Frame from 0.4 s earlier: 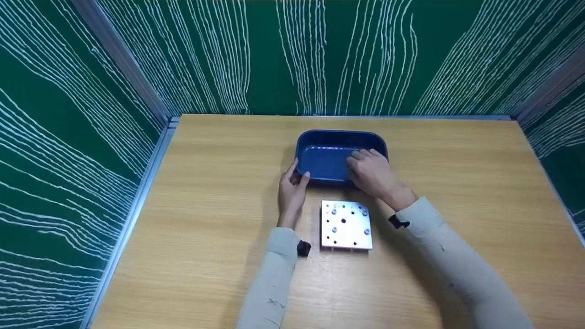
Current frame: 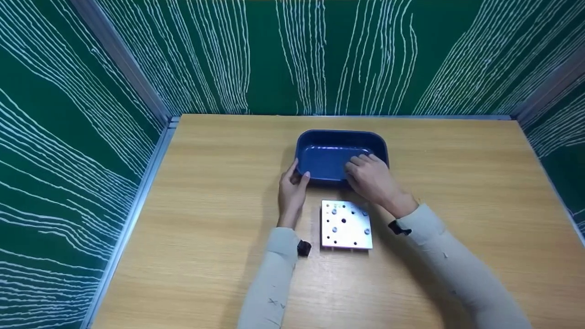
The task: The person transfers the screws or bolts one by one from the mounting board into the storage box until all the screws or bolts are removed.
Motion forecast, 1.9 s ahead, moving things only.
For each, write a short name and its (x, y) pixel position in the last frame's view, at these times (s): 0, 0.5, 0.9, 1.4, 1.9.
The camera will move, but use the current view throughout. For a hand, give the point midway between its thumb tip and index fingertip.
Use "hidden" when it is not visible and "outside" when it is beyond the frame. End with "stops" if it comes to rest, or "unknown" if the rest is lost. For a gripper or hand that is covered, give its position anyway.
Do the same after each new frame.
right hand: (357, 170) (359, 175) (361, 184) (370, 196) (379, 203)

